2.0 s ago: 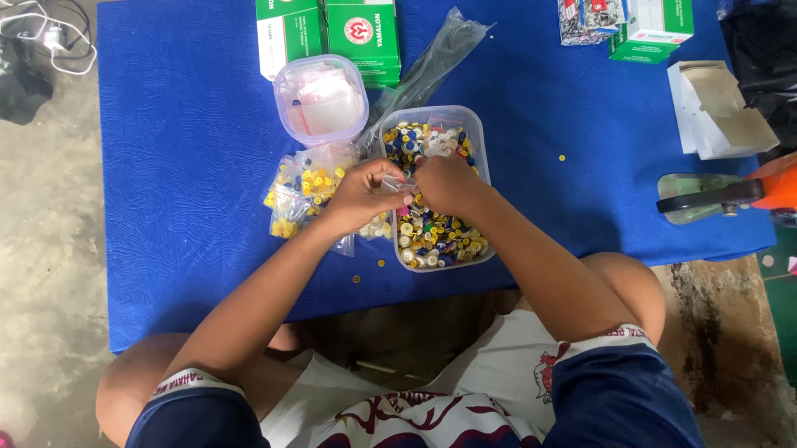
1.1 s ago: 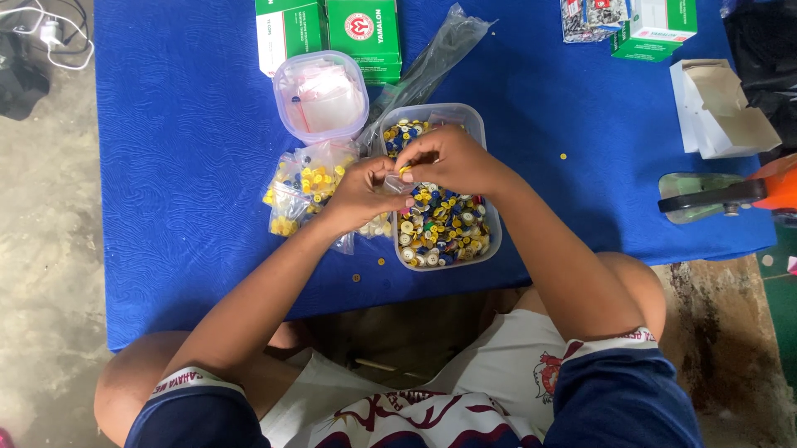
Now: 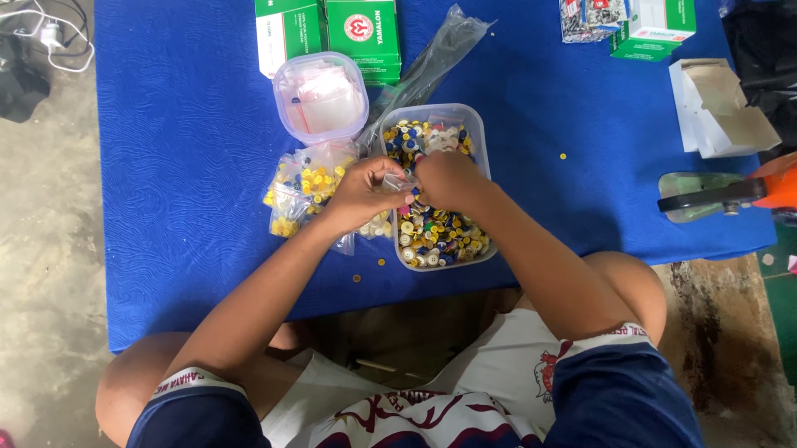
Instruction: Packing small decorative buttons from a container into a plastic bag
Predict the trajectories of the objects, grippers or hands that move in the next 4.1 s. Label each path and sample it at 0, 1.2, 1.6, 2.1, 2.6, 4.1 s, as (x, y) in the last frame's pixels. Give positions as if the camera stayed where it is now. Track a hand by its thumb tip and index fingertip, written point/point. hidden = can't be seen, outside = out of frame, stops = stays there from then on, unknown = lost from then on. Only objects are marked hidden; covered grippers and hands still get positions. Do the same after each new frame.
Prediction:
few yellow buttons: hidden (425, 155) (415, 164) (413, 171) (416, 163) (404, 153)
left hand: (409, 198)/(404, 180) (410, 188)/(406, 167) (411, 195)/(406, 175) (412, 195)/(407, 174) (416, 197)/(411, 173) (402, 182)/(416, 169)
right hand: (418, 195)/(437, 193) (423, 165)/(417, 148) (415, 176)/(407, 163) (409, 181)/(400, 174) (408, 183)/(405, 158) (408, 154)/(401, 144)

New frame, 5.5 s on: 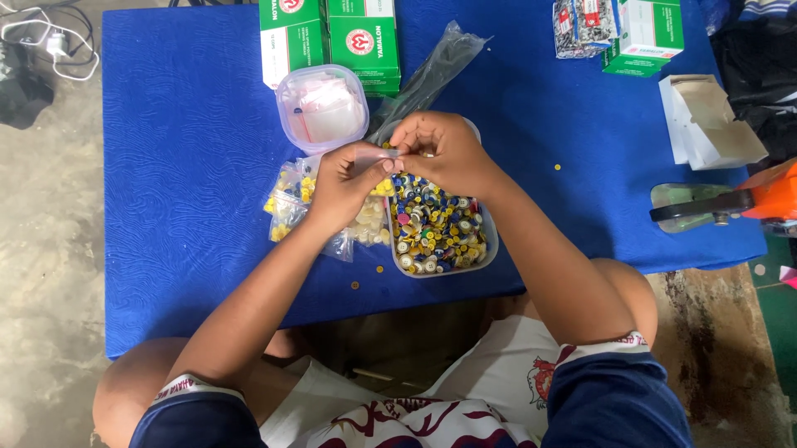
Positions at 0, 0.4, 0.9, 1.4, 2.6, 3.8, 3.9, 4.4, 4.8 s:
small clear zip bag with yellow buttons: (380, 172) (381, 172) (381, 172) (381, 168) (383, 175) (347, 192) stops
left hand: (396, 161)/(396, 158) (394, 161)/(393, 159) (393, 163)/(391, 163) (387, 161)/(384, 158) (377, 172)/(376, 167) (316, 182)/(265, 133) (325, 188)/(295, 143) (358, 213)/(338, 169) (355, 222)/(336, 172)
right hand: (396, 162)/(390, 141) (395, 160)/(388, 140) (395, 160)/(388, 143) (397, 158)/(396, 144) (384, 173)/(379, 155) (378, 190)/(370, 184) (381, 192)/(374, 187) (364, 172)/(360, 174) (319, 130)/(310, 114)

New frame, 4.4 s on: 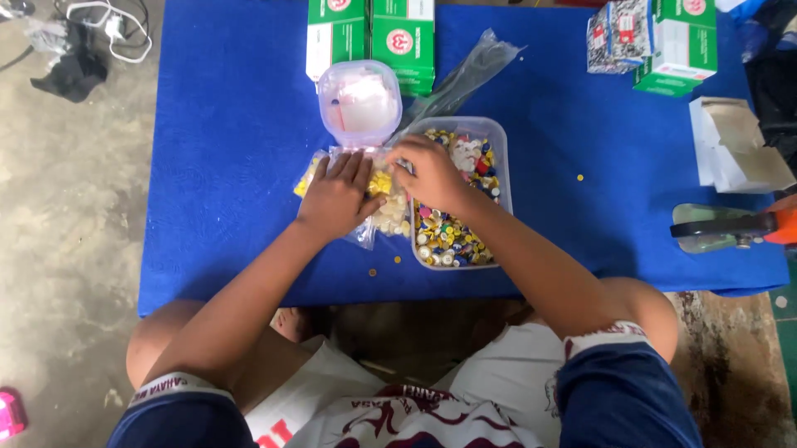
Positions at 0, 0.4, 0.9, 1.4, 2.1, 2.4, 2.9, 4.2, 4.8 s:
small clear zip bag: hidden hidden hidden (385, 162) (400, 212) (401, 214) (403, 210) (404, 221) (385, 187)
left hand: (384, 202)/(369, 158) (380, 211)/(366, 162) (379, 210)/(369, 163) (382, 173)/(374, 141) (405, 193)/(391, 183) (405, 199)/(389, 180) (419, 234)/(419, 175) (423, 241)/(429, 204) (400, 188)/(400, 172)
right hand: (394, 163)/(390, 164) (353, 122)/(346, 107) (355, 114)/(348, 101) (399, 166)/(400, 161) (415, 223)/(416, 202) (419, 218)/(423, 183) (420, 211)/(419, 214) (438, 233)/(411, 224) (468, 196)/(460, 186)

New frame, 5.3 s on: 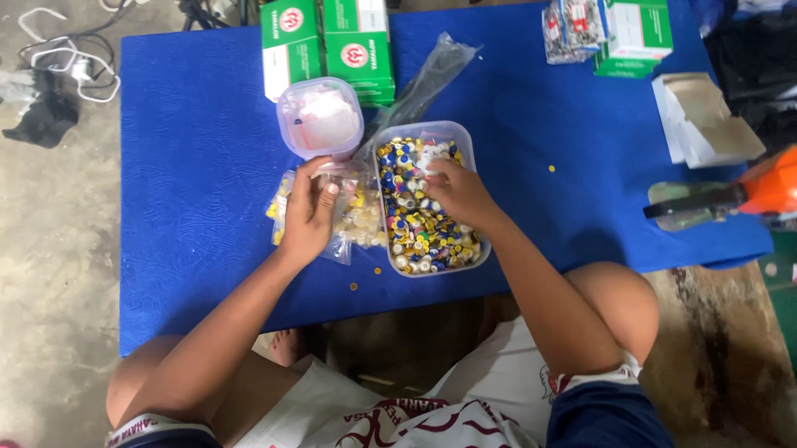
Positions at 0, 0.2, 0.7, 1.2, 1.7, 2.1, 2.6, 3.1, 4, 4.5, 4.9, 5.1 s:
small clear zip bag: (339, 183) (339, 188) (359, 205) (372, 202) (345, 196) (332, 184) (346, 193) (353, 197) (373, 212) (354, 193) stops
left hand: (329, 185)/(327, 160) (342, 190)/(336, 173) (363, 197)/(355, 209) (360, 190)/(342, 190) (357, 186)/(351, 170) (348, 180)/(331, 163) (364, 191)/(356, 177) (371, 198)/(365, 183) (394, 225)/(393, 195) (373, 199)/(366, 174) (375, 200)/(367, 176) (380, 206)/(371, 180)
right hand: (428, 186)/(425, 163) (412, 204)/(406, 187) (384, 243)/(378, 193) (400, 207)/(406, 220) (384, 221)/(393, 211) (409, 220)/(405, 211) (406, 227)/(400, 209) (414, 211)/(405, 207) (402, 205)/(396, 193) (394, 214)/(383, 199) (397, 214)/(391, 210) (400, 206)/(393, 201)

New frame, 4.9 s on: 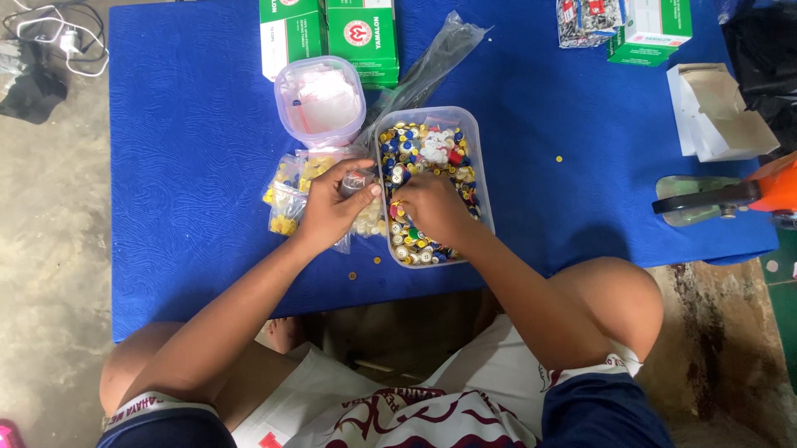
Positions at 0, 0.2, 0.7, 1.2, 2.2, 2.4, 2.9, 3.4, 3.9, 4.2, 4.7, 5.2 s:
small clear zip bag: (357, 182) (362, 185) (377, 204) (376, 207) (365, 181) (360, 176) (360, 175) (365, 182) (369, 184) (358, 174) stops
small yellow button: hidden (400, 194) (407, 177) (387, 201) hidden hidden hidden hidden hidden hidden hidden hidden
left hand: (378, 189)/(371, 164) (384, 196)/(374, 168) (400, 225)/(398, 185) (401, 223)/(398, 183) (381, 189)/(380, 167) (374, 182)/(374, 166) (373, 180)/(373, 166) (385, 199)/(376, 168) (387, 198)/(384, 173) (370, 178)/(368, 164) stops
right hand: (400, 204)/(393, 200) (403, 196)/(396, 191) (409, 182)/(405, 171) (390, 198)/(382, 184) (441, 166)/(433, 166) (414, 197)/(411, 186) (428, 182)/(421, 180) (423, 167)/(424, 164) (415, 161)/(407, 153) (412, 193)/(410, 172) (432, 181)/(431, 169) (406, 170)/(415, 167)

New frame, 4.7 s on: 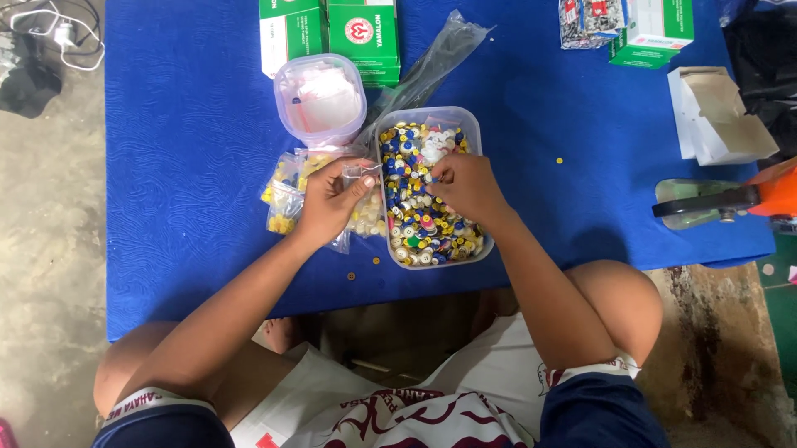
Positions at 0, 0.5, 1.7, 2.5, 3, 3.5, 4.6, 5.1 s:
small clear zip bag: (360, 174) (361, 176) (360, 174) (360, 173) (377, 192) (364, 179) (376, 187) (377, 187)
small yellow button: hidden hidden hidden (434, 194) (393, 176) hidden hidden hidden
left hand: (372, 179)/(371, 166) (373, 181)/(372, 168) (371, 178)/(370, 166) (373, 178)/(372, 165) (399, 212)/(390, 176) (376, 190)/(368, 167) (395, 200)/(387, 173) (393, 199)/(388, 173)
right hand: (432, 182)/(431, 169) (406, 170)/(416, 167) (421, 200)/(412, 173) (432, 187)/(436, 198) (391, 180)/(388, 167) (419, 171)/(404, 161) (410, 168)/(402, 167) (415, 160)/(403, 155)

